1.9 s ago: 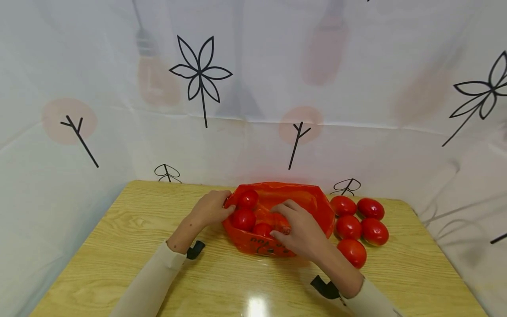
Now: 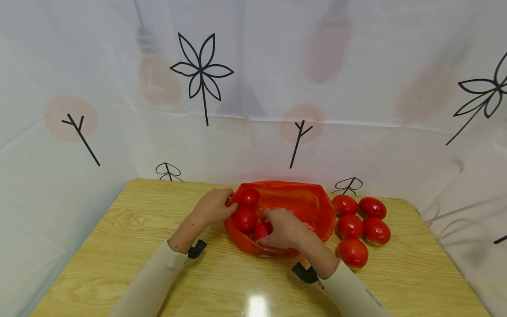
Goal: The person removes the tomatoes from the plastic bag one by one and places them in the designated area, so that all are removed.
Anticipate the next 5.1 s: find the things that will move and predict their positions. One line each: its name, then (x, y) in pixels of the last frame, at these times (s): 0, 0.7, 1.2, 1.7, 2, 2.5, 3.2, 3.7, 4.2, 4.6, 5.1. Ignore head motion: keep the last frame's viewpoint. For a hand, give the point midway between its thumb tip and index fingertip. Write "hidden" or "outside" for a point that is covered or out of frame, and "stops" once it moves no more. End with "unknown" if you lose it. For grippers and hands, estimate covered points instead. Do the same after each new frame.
red tomato: (263, 231) (266, 225) (270, 221) (273, 218) (278, 219) (286, 221) (294, 221) (304, 224) (315, 227) (329, 232) (344, 237)
right hand: (266, 235) (269, 229) (272, 223) (274, 219) (279, 219) (287, 221) (297, 221) (307, 223) (317, 228) (332, 233) (346, 236)

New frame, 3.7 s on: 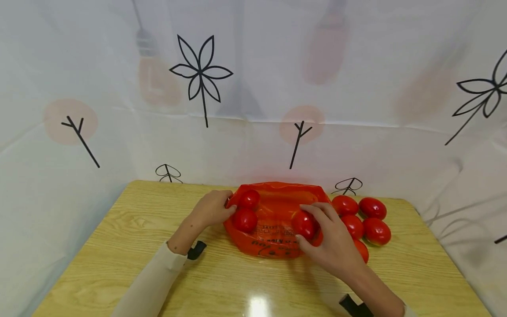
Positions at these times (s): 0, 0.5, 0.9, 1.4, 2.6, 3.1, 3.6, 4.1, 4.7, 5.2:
red tomato: (304, 225) (314, 228) (329, 232) (344, 237) (376, 245) (387, 251) (389, 254) (387, 258) stops
right hand: (307, 224) (317, 228) (332, 233) (347, 237) (378, 244) (391, 249) (394, 252) stops

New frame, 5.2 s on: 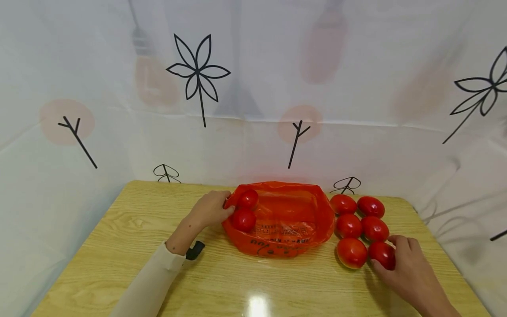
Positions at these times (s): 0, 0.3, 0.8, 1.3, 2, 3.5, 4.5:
right hand: (391, 253) (388, 249) (373, 239) (356, 230) (332, 220) (295, 196) (261, 207)

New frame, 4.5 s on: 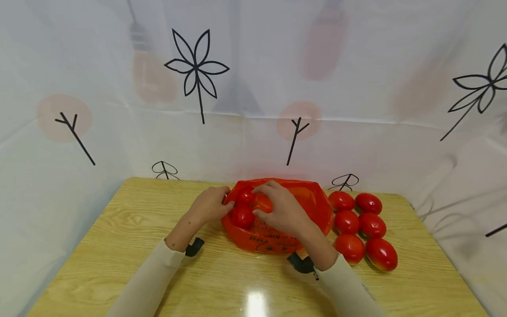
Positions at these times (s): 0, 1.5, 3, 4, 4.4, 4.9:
red tomato: (242, 216) (241, 217) (252, 212) (268, 209) (276, 210) (288, 211)
right hand: (260, 204) (246, 221) (256, 215) (272, 211) (281, 212) (293, 212)

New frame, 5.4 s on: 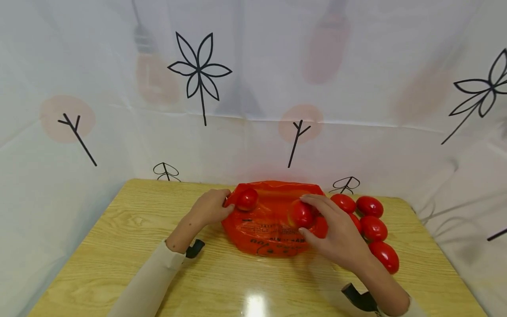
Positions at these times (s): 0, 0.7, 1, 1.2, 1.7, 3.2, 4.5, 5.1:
red tomato: (302, 214) (325, 216) (336, 215) (344, 214) (354, 210) (393, 203) (401, 213) (397, 214)
right hand: (308, 216) (332, 219) (342, 218) (350, 217) (363, 212) (402, 202) (409, 213) (404, 214)

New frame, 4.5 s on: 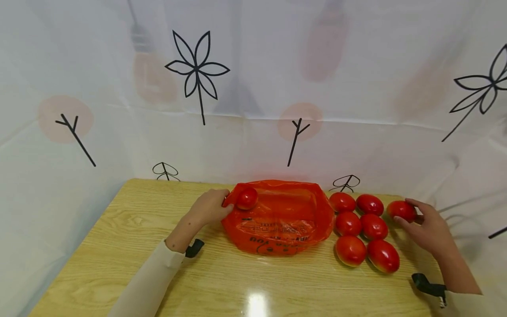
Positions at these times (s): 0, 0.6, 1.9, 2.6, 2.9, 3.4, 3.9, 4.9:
right hand: (410, 211) (405, 212) (399, 202) (365, 193) (350, 191) (328, 190) (306, 192) (272, 198)

